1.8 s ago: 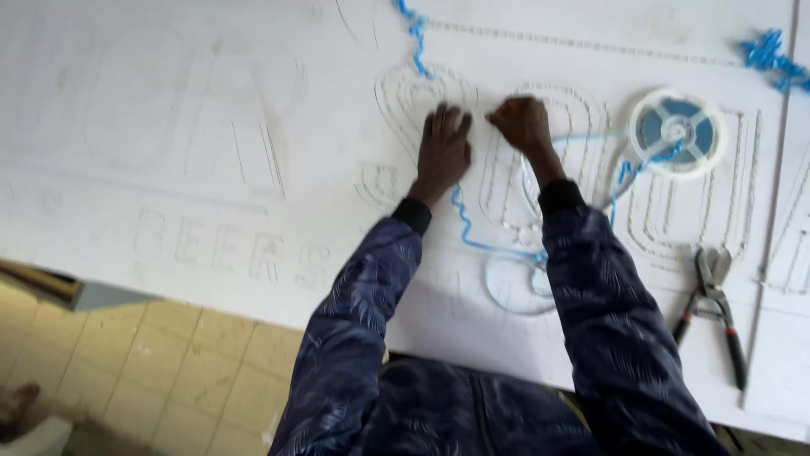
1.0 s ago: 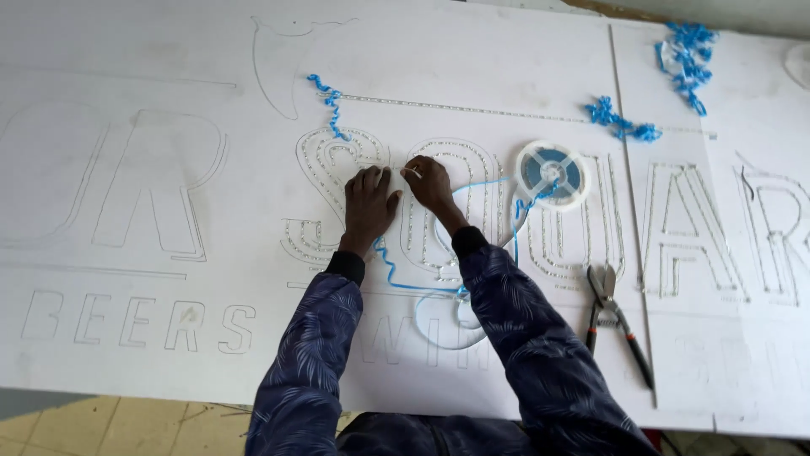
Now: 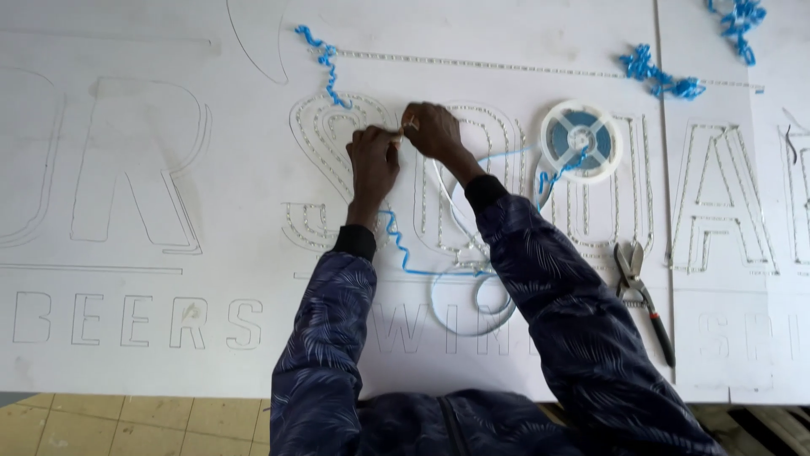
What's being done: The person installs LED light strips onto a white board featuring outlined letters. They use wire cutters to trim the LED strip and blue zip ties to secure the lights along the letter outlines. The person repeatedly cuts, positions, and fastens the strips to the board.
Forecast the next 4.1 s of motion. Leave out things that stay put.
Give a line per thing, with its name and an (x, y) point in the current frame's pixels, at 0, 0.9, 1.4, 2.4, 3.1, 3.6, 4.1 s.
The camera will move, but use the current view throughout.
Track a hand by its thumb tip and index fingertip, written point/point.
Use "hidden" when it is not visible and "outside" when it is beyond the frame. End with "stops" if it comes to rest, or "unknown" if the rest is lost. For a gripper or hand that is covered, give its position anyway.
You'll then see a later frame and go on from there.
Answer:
white LED strip: (443, 190) (449, 194) (445, 184) (437, 178) (449, 86) (476, 96) (463, 96)
left hand: (392, 146)/(400, 138) (391, 146)/(399, 135) (392, 148)/(400, 137) (392, 146)/(398, 135) (396, 131)/(393, 124) (399, 104)/(397, 106) (397, 108)/(394, 106)
right hand: (405, 128)/(404, 122) (405, 116)/(400, 115) (402, 117)/(399, 102) (483, 222)/(477, 197) (460, 155)/(465, 121) (469, 144)/(480, 119) (466, 149)/(465, 128)

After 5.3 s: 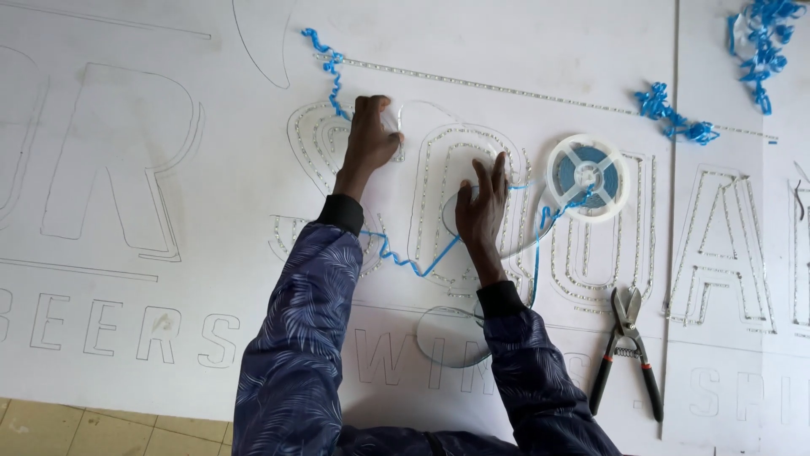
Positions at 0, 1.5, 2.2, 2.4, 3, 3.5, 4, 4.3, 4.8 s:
metal snips with black and red handles: (625, 337) (625, 337) (517, 287) (445, 274) (433, 250) (416, 222) (383, 197) (370, 181) (376, 178)
white LED strip: (449, 114) (432, 180) (433, 175) (433, 175) (433, 175) (452, 162) (443, 166) (433, 176) (446, 145)
left hand: (401, 137)/(388, 102) (473, 240)/(471, 226) (554, 352)/(542, 302) (470, 282)/(483, 282) (410, 225)/(416, 200) (401, 116)/(407, 113) (397, 113)/(400, 110) (394, 114)/(394, 109) (392, 114)/(390, 111)
right hand: (466, 182)/(474, 160) (591, 351)/(671, 343) (541, 364)/(569, 327) (469, 382)/(502, 323) (403, 297)/(429, 267) (406, 268)/(433, 232) (361, 219)/(359, 212) (341, 197)/(344, 195) (346, 186)/(351, 186)

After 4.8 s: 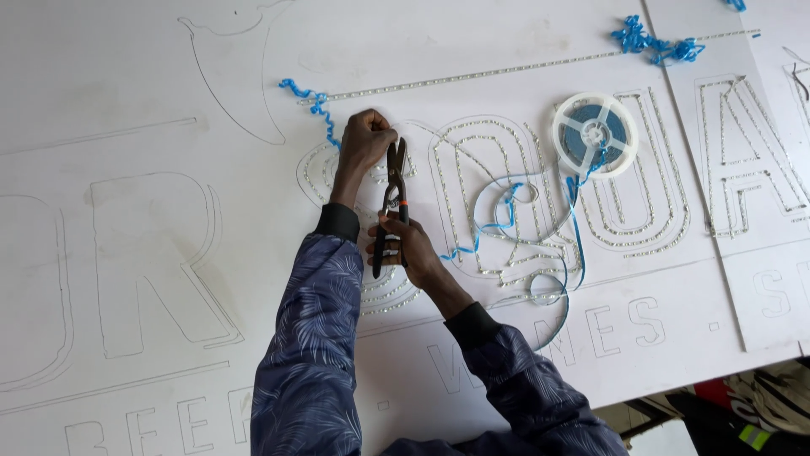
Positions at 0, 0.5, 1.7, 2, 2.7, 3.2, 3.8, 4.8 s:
metal snips with black and red handles: (395, 196) (395, 192) (394, 197) (394, 197) (394, 198) (414, 203) (417, 201) (600, 322)
white LED strip: (449, 143) (449, 154) (447, 148) (448, 148) (446, 149) (459, 163) (453, 179) (468, 238)
left hand: (393, 134)/(391, 131) (390, 138)/(390, 133) (391, 139)/(389, 135) (391, 139)/(389, 135) (391, 138)/(389, 134) (397, 133)/(378, 128) (394, 142)/(385, 130) (452, 247)/(446, 245)
right hand: (380, 217)/(379, 214) (379, 215)/(378, 215) (380, 218)/(377, 218) (380, 220)/(376, 220) (381, 223)/(380, 221) (398, 227)/(391, 217) (403, 229)/(396, 215) (571, 345)/(572, 331)

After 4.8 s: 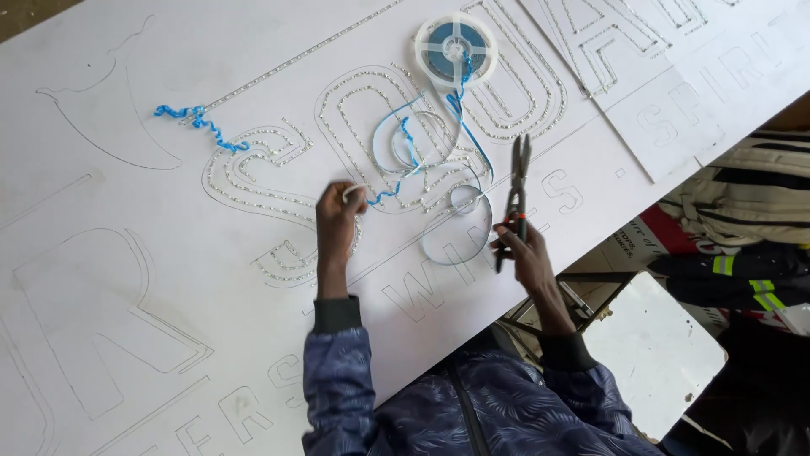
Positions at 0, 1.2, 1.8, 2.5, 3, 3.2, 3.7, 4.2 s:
metal snips with black and red handles: (516, 203) (565, 155) stops
white LED strip: (386, 181) (435, 237) (435, 260) (405, 297) (394, 323) (394, 317) (405, 317) (368, 314)
left hand: (363, 188)/(358, 190) (438, 294)/(451, 291) (440, 295)/(449, 300) (368, 362)/(369, 348) (329, 353)/(321, 333) (314, 372)/(300, 351) (351, 357)/(359, 343) (289, 348)/(271, 335)
right hand: (498, 230)/(501, 222) (447, 268)/(439, 260) (465, 270)/(445, 250) (383, 344)/(378, 346) (363, 385)/(356, 379) (374, 365)/(369, 361) (378, 371)/(366, 362) (431, 305)/(425, 286)

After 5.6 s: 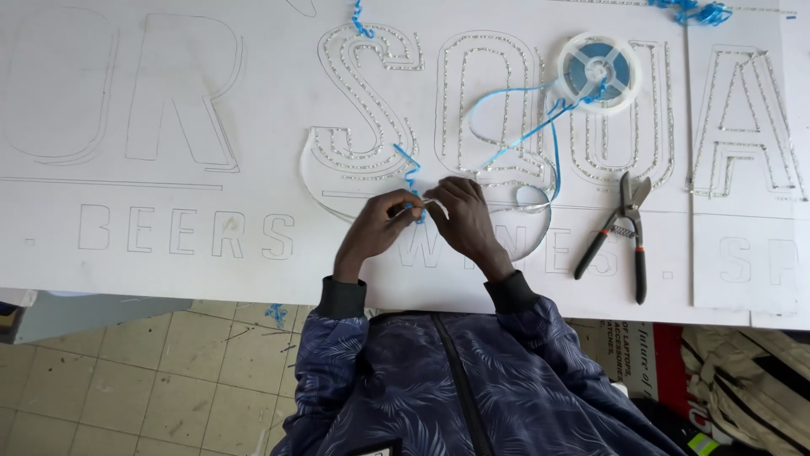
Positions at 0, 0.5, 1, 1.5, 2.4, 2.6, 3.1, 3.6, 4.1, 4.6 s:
white LED strip: (430, 200) (411, 200) (408, 187) (387, 214) (399, 217) (403, 214) (420, 197) (438, 187) (427, 181) (416, 206)
curly blue backing tape piece: (413, 177) (368, 191) (363, 194) (222, 163) outside (300, 10) stops
left hand: (418, 209)/(425, 207) (340, 178)/(341, 173) (355, 186)/(351, 166) (208, 154)/(195, 153) (313, 22)/(293, 0) (362, 148)/(365, 140) (424, 190)/(428, 187) (262, 128)/(258, 127) (351, 159)/(352, 161) (368, 157)/(372, 156)
right hand: (431, 205)/(425, 196) (427, 201)/(425, 206) (430, 175)/(428, 189) (436, 172)/(434, 165) (434, 175)/(429, 169) (433, 177)/(427, 171) (432, 184)/(425, 176) (489, 214)/(485, 210) (472, 222)/(467, 202) (537, 140)/(550, 121)

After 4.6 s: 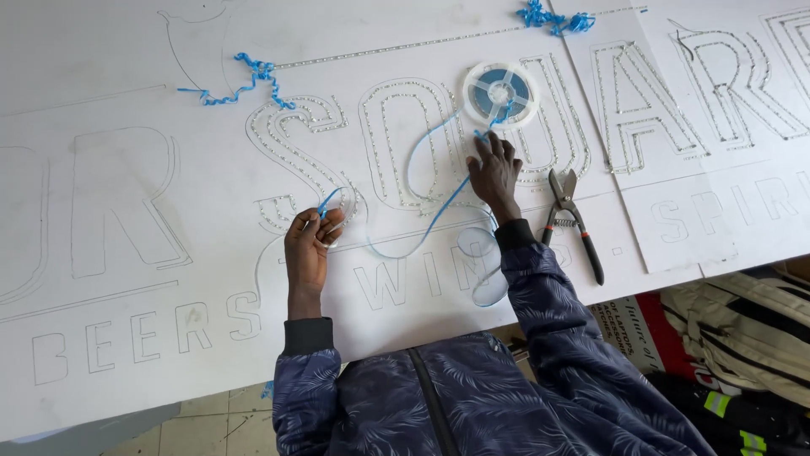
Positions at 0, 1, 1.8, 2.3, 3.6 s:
white LED strip: (373, 247) (355, 245) (345, 251) (357, 246) (459, 253)
curly blue backing tape piece: (489, 129) (281, 220) hidden hidden hidden
left hand: (315, 214)/(319, 213) (244, 264)/(252, 262) (328, 254)/(331, 240) (332, 261)/(326, 238) (478, 286)/(476, 256)
right hand: (468, 158)/(475, 138) (314, 181)/(301, 189) (331, 255)/(320, 252) (382, 225)/(373, 222) (477, 289)/(467, 277)

